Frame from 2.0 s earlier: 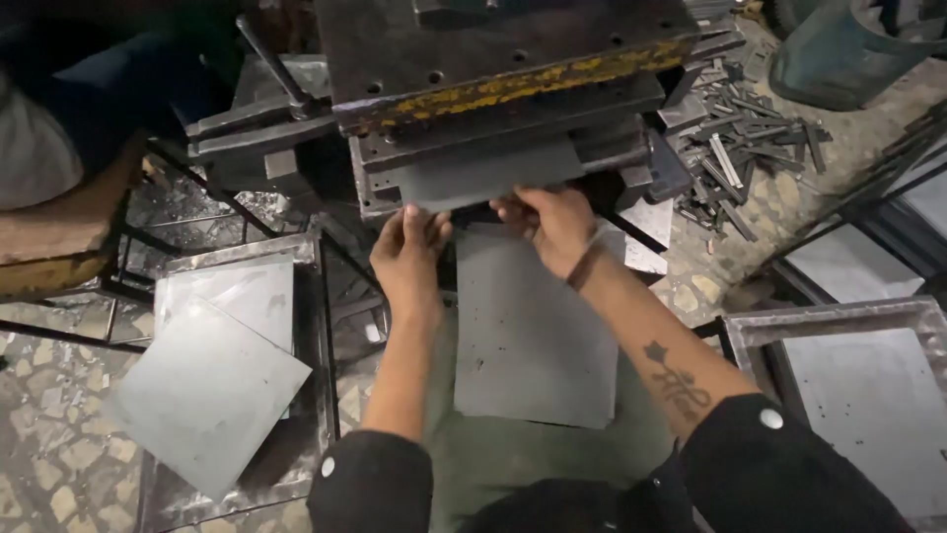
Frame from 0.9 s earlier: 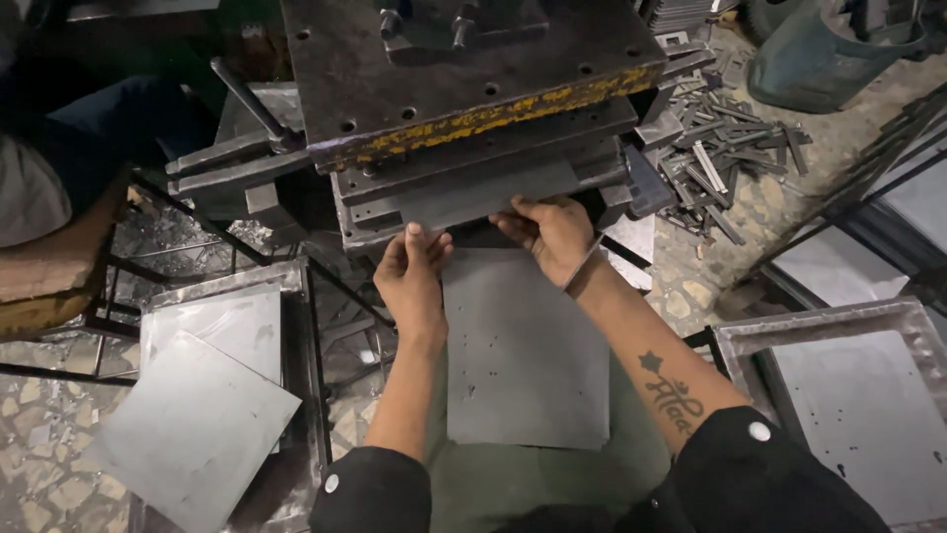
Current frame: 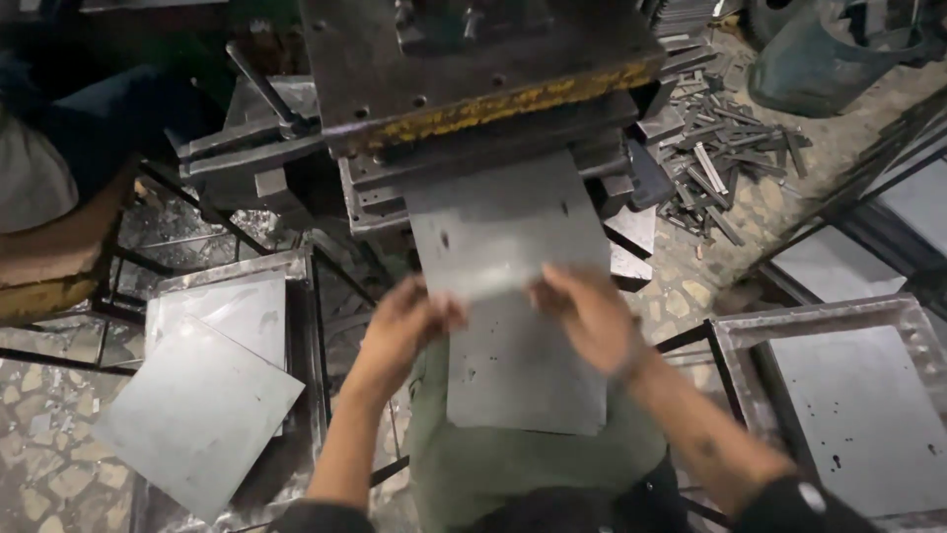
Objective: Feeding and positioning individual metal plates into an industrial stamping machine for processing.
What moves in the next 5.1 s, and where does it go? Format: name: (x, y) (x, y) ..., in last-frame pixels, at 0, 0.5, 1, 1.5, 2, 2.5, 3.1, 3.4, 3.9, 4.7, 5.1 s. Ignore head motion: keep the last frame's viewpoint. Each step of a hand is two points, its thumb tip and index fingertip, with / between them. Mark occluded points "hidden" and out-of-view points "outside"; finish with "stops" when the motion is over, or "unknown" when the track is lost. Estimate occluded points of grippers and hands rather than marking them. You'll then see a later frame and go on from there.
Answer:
grey metal plate: (506, 225) (521, 337) (520, 349) (520, 349) (520, 349) (520, 349) (520, 349) (520, 349) (520, 349) hidden hidden
grey metal plate: (198, 419) (198, 419) (177, 414) (191, 395) (464, 267) (465, 193) (482, 201) (486, 196) (489, 202) (527, 336) (528, 352)
grey metal plate: (240, 311) (240, 311) (240, 311) (240, 311) (240, 311) (240, 311) (240, 311) (240, 311) (240, 311) (240, 311) (229, 375)
left hand: (444, 299)/(446, 292) (416, 383)/(405, 386) (202, 466)/(147, 487) outside/(156, 517) (414, 338)/(415, 319) (399, 225)/(410, 227) (418, 233)/(427, 240) (420, 230)/(432, 236) (419, 227)/(429, 233) (336, 346)/(322, 315) (322, 398)/(251, 401)
right hand: (546, 263)/(546, 272) (568, 434)/(559, 463) (555, 401)/(547, 420) (537, 426)/(527, 442) (537, 326)/(528, 351) (496, 183)/(506, 192) (518, 202)/(524, 204) (518, 199)/(523, 203) (516, 195)/(518, 205) (596, 419)/(589, 443) (597, 403)/(591, 421)

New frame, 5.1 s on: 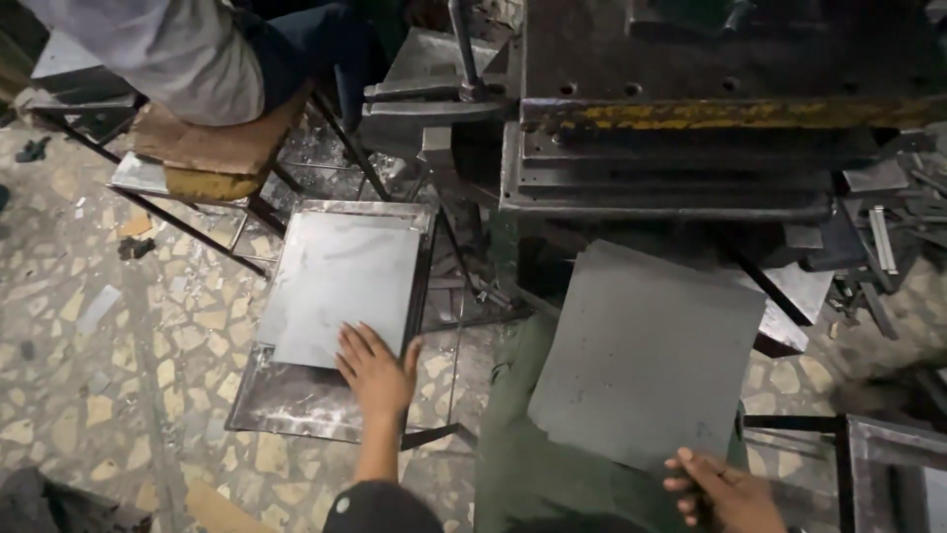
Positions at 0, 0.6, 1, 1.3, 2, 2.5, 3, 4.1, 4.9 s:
grey metal plate: (346, 293) (388, 308) (658, 289) (672, 221) (692, 201) (684, 199) (682, 202) (678, 367) (675, 371)
left hand: (416, 342)/(357, 322) (290, 378)/(307, 352) (534, 341)/(558, 333) (554, 244)/(559, 245) (564, 217)/(576, 224) (563, 217)/(570, 218) (562, 221)/(580, 237) (327, 246)/(328, 251) (283, 338)/(287, 324)
right hand: (689, 455)/(674, 469) (636, 464)/(617, 470) (648, 394)/(624, 386) (669, 245)/(669, 258) (679, 209)/(679, 219) (679, 209)/(677, 219) (678, 214)/(678, 223) (688, 478)/(654, 485) (651, 440)/(627, 451)

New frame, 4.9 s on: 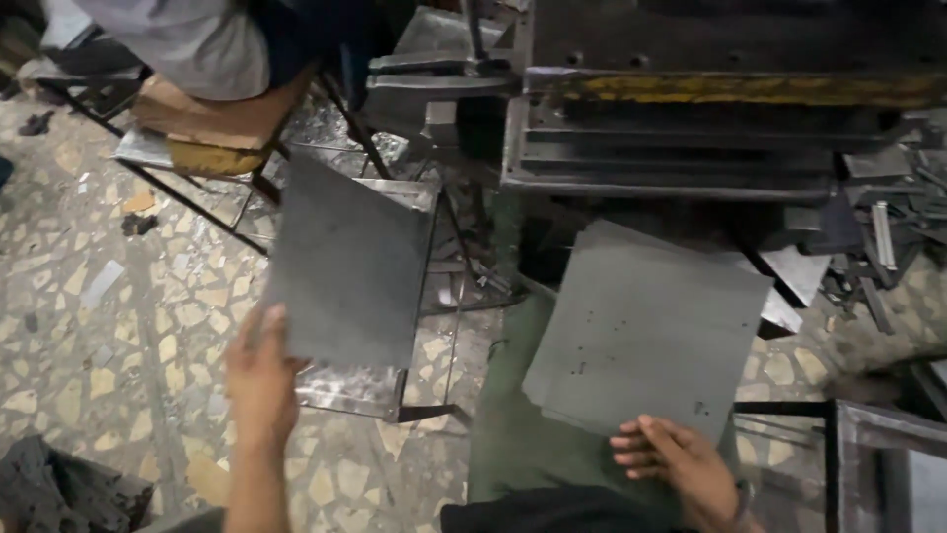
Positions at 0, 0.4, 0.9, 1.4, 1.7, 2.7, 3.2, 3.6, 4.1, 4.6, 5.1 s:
grey metal plate: (348, 264) (533, 265) (646, 177) (654, 180) (661, 183) (666, 182) (674, 344) (670, 351) (663, 363) stops
grey metal plate: hidden (351, 270) (351, 270) (351, 270) (351, 270) (351, 270) (351, 270) (351, 270) (372, 279) (406, 285) (655, 216)
left hand: (284, 321)/(288, 307) (438, 336)/(449, 326) (548, 198)/(559, 201) (562, 195)/(570, 197) (570, 194)/(578, 196) (575, 192)/(580, 195) (559, 418)/(549, 414) (531, 352)/(520, 355) (344, 261)/(333, 272) (315, 353)/(331, 329) (563, 246)/(567, 242)
right hand: (649, 423)/(626, 435) (604, 417)/(588, 385) (672, 197)/(676, 209) (685, 193)/(689, 196) (696, 196)/(700, 197) (701, 191)/(699, 196) (679, 468)/(661, 456) unknown

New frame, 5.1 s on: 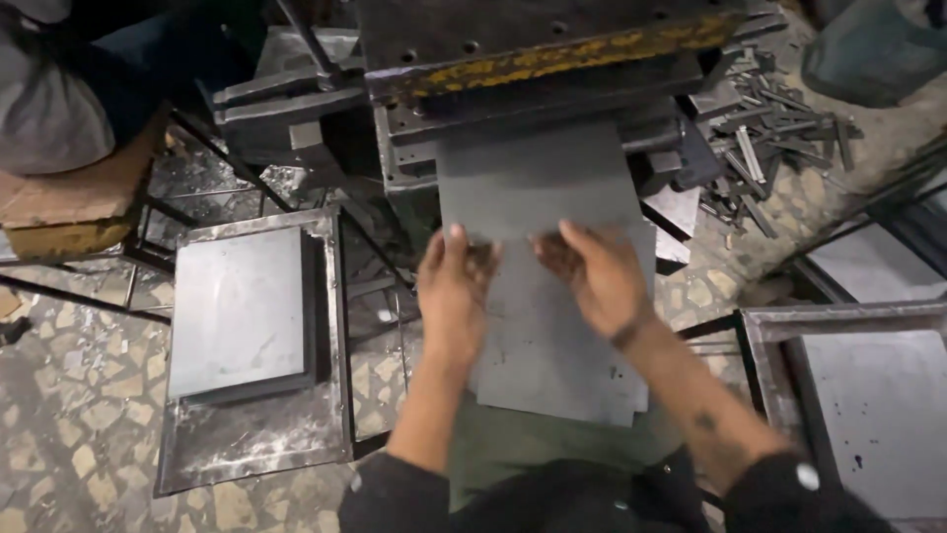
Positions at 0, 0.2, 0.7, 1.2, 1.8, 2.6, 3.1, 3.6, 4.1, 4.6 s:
grey metal plate: (536, 181) (523, 147) (525, 149) (537, 150) (539, 151) (570, 316) (557, 315) stops
grey metal plate: (240, 314) (240, 314) (240, 314) (240, 314) (240, 314) (240, 314) (220, 322) (192, 293) (476, 223) (519, 153)
left hand: (454, 230)/(459, 225) (437, 184)/(449, 186) (438, 185)/(451, 183) (451, 182)/(467, 186) (454, 177)/(470, 184) (413, 327)/(404, 325) (328, 360)/(288, 336) (116, 370)/(105, 353) (416, 295)/(428, 274) (432, 189)/(447, 191)
right hand: (567, 221)/(566, 236) (541, 157)/(547, 168) (548, 157)/(550, 160) (556, 155)/(559, 162) (555, 154)/(555, 159) (608, 405)/(587, 425) (613, 380)/(596, 398) (602, 374)/(583, 392) (539, 333)/(518, 313) (539, 165)/(536, 172)

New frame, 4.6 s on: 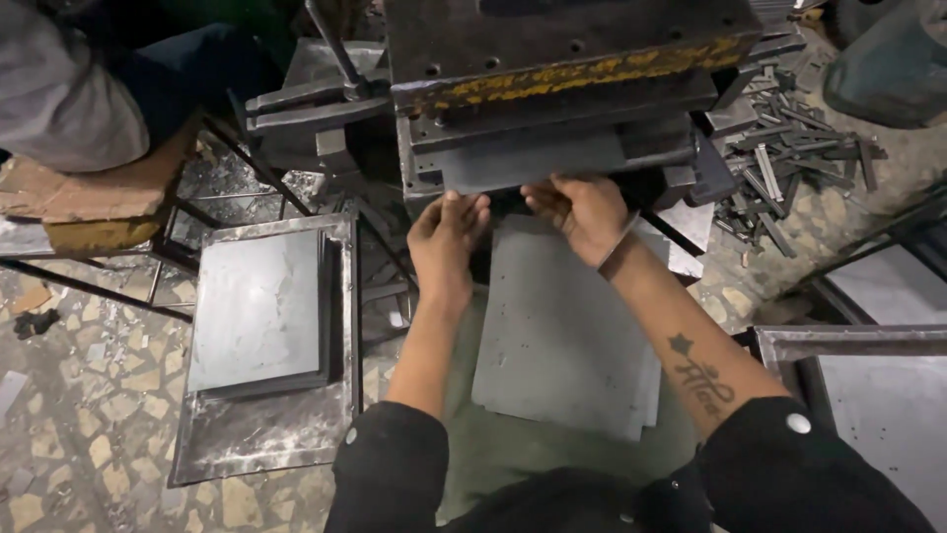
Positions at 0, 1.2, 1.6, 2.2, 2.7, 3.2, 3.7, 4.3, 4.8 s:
grey metal plate: (533, 160) (546, 156) (545, 163) (574, 241) (573, 329) stops
grey metal plate: (257, 311) (257, 311) (257, 311) (257, 311) (255, 312) (233, 302) (529, 230) (528, 180) (535, 164)
left hand: (446, 193)/(461, 196) (459, 188)/(477, 190) (462, 189)/(483, 198) (338, 275)/(366, 294) (350, 336)/(280, 337) (148, 374)/(166, 357) (450, 295)/(477, 275) (469, 221)/(479, 228) (453, 189)/(471, 198)
right hand: (553, 172)/(549, 179) (568, 163)/(570, 174) (567, 167)/(564, 178) (610, 335)/(590, 357) (596, 418)/(582, 437) (568, 406)/(551, 422) (566, 320)/(541, 326) (546, 204)/(546, 224) (553, 162)/(549, 179)

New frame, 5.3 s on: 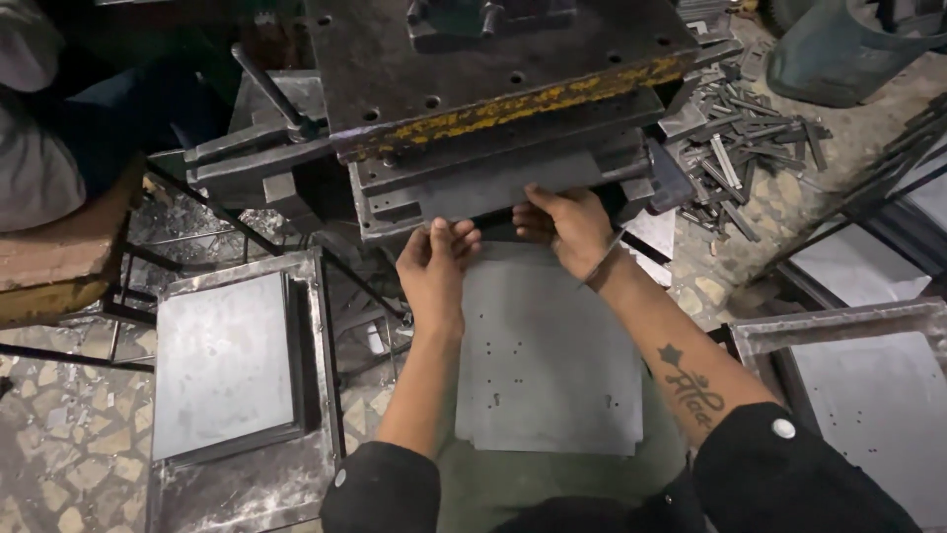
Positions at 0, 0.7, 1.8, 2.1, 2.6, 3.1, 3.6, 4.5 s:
grey metal plate: (507, 185) (515, 187) (551, 353) stops
grey metal plate: (223, 366) (223, 366) (240, 360) (198, 362) (451, 286) (493, 191) stops
left hand: (432, 219)/(450, 235) (451, 230)/(471, 247) (326, 395)/(283, 374) (153, 428)/(151, 416) (377, 372)/(400, 346) (416, 240)/(431, 233) (416, 228)/(428, 228) (415, 232)/(429, 233)
right hand: (527, 183)/(532, 198) (534, 183)/(533, 192) (582, 415)/(569, 439) (582, 411)/(568, 431) (516, 421)/(498, 385) (522, 189)/(516, 199) (526, 188)/(524, 196) (518, 194)/(518, 202)

